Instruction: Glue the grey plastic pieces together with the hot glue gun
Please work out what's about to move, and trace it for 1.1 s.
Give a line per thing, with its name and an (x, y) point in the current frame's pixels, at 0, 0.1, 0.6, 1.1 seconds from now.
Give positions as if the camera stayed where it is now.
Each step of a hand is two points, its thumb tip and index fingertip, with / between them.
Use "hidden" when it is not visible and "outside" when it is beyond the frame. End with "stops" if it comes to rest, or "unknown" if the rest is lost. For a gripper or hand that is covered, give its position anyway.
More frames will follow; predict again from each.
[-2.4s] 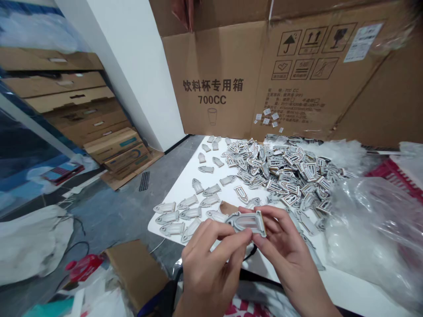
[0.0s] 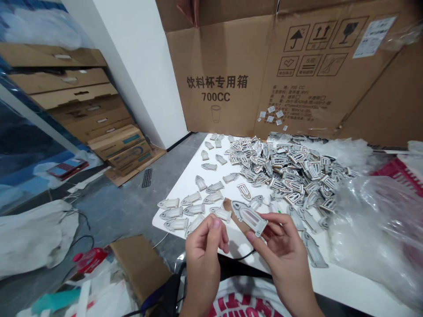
grey rocket-shaped plastic piece: (250, 217) (249, 218) (244, 226) (257, 228)
left hand: (216, 216)/(224, 244) (210, 218)/(219, 234) (235, 213)/(230, 223) (217, 214)/(220, 235)
right hand: (248, 233)/(260, 220) (249, 233)/(261, 221) (252, 245)/(255, 234) (252, 248)/(269, 238)

